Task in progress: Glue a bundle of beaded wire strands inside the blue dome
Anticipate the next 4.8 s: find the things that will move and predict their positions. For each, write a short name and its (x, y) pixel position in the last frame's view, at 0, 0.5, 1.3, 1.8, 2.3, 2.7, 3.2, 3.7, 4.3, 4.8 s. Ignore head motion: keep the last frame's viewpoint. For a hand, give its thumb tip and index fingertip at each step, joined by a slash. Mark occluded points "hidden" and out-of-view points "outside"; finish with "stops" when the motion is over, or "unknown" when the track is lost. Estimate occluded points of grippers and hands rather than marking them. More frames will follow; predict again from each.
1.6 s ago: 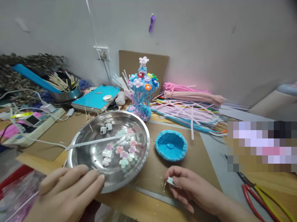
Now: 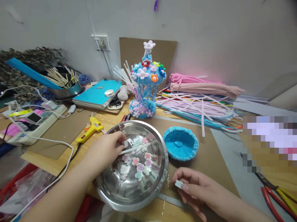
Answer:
wire string lights with white battery box: (177, 184) (178, 184) (177, 184) (178, 184) (177, 183) (177, 184) (180, 189) (206, 166) (147, 162) (152, 141)
left hand: (122, 145)/(124, 144) (124, 143)/(122, 139) (123, 143)/(118, 149) (122, 145)/(126, 144) (129, 142)/(127, 145) (131, 143)/(130, 142) (123, 171)/(128, 166) outside/(143, 173) (136, 173)/(139, 155) (146, 212)/(139, 169)
right hand: (178, 183)/(174, 184) (177, 183)/(173, 183) (178, 183)/(173, 184) (178, 183)/(174, 184) (178, 184)/(174, 183) (178, 183)/(174, 184) (182, 191)/(176, 189) (215, 171)/(195, 157) (150, 165)/(150, 169) (127, 149)/(127, 145)

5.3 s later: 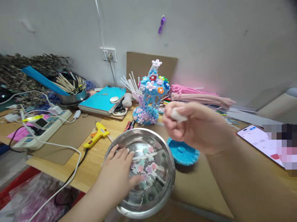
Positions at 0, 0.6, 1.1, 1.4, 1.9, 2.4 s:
wire string lights with white battery box: (177, 115) (167, 161) (167, 163) (174, 162) (203, 160) (229, 171)
left hand: (143, 175)/(135, 153) (135, 156)/(137, 150) (129, 132)/(130, 135) (120, 125)/(123, 127) (106, 124)/(110, 119) (93, 123)/(95, 115)
right hand: (174, 114)/(173, 119) (169, 157)/(173, 163) (176, 174)/(177, 185) (192, 172)/(193, 183) (226, 168)/(230, 180) (234, 174)/(235, 182)

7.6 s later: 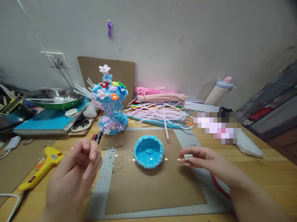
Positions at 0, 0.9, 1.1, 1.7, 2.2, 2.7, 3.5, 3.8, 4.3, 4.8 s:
wire string lights with white battery box: (151, 159) (157, 164) (152, 165) (158, 144) (152, 139) (152, 139) (152, 139) (152, 139) (158, 163) (149, 168)
left hand: (88, 143)/(90, 150) (116, 149)/(128, 163) (115, 150)/(127, 164) (103, 147)/(112, 149) (93, 146)/(99, 145) (91, 147)/(97, 145) (92, 147)/(98, 145) (89, 147)/(96, 145) (139, 165)/(146, 166) (148, 169)/(151, 163)
right hand: (186, 158)/(181, 155) (220, 137)/(223, 130) (224, 137)/(226, 130) (229, 136)/(237, 132) (220, 136)/(225, 130) (218, 137)/(221, 131) (219, 137)/(224, 131) (221, 136)/(223, 132) (179, 149)/(177, 144) (150, 167)/(150, 170)

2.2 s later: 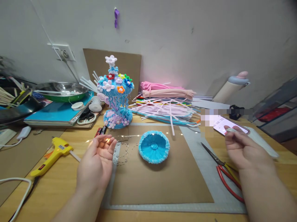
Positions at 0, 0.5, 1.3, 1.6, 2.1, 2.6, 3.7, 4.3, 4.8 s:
wire string lights with white battery box: (158, 134) (157, 134) (157, 134) (157, 134) (165, 158) (155, 162) (155, 167) stops
left hand: (97, 138)/(104, 137) (96, 139)/(102, 137) (97, 139)/(103, 137) (94, 139)/(101, 137) (145, 159)/(152, 160) (154, 163)/(157, 157) (153, 170)/(152, 175) (158, 169)/(154, 173) (155, 165)/(154, 171)
right hand: (231, 134)/(236, 128) (228, 135)/(232, 129) (229, 135)/(235, 128) (232, 134)/(235, 129) (187, 145)/(183, 140) (156, 161)/(156, 165) (159, 167)/(157, 170) (156, 165)/(156, 170) (154, 167)/(156, 173)

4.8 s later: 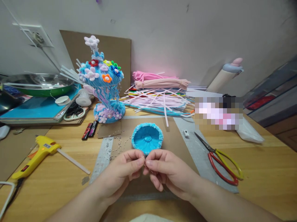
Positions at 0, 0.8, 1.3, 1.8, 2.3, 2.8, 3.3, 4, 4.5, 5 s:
wire string lights with white battery box: (145, 161) (146, 167) (144, 167) (145, 168) (144, 166) (144, 160) (146, 161) (148, 167) (149, 164) (150, 169)
left hand: (147, 159)/(145, 165) (147, 163)/(146, 165) (144, 160)/(143, 165) (147, 163)/(144, 166) (143, 158)/(140, 164) (145, 158)/(143, 161) (145, 157)/(145, 157) (148, 171)/(143, 177) (150, 180)/(144, 181) (154, 175)/(146, 176)
right hand: (145, 161)/(148, 166) (145, 168)/(147, 171) (144, 170)/(149, 174) (145, 168)/(149, 173) (144, 168)/(147, 173) (146, 161)/(147, 166) (146, 161)/(151, 165) (153, 165)/(148, 168) (152, 162)/(151, 164) (149, 161)/(152, 166)

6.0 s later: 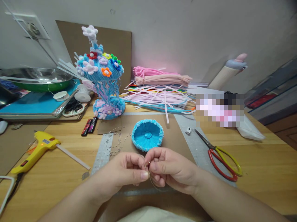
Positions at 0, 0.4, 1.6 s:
left hand: (152, 175)/(147, 177) (153, 174)/(146, 175) (152, 165)/(149, 171)
right hand: (149, 168)/(147, 164) (148, 162)/(149, 164) (147, 159)/(148, 160)

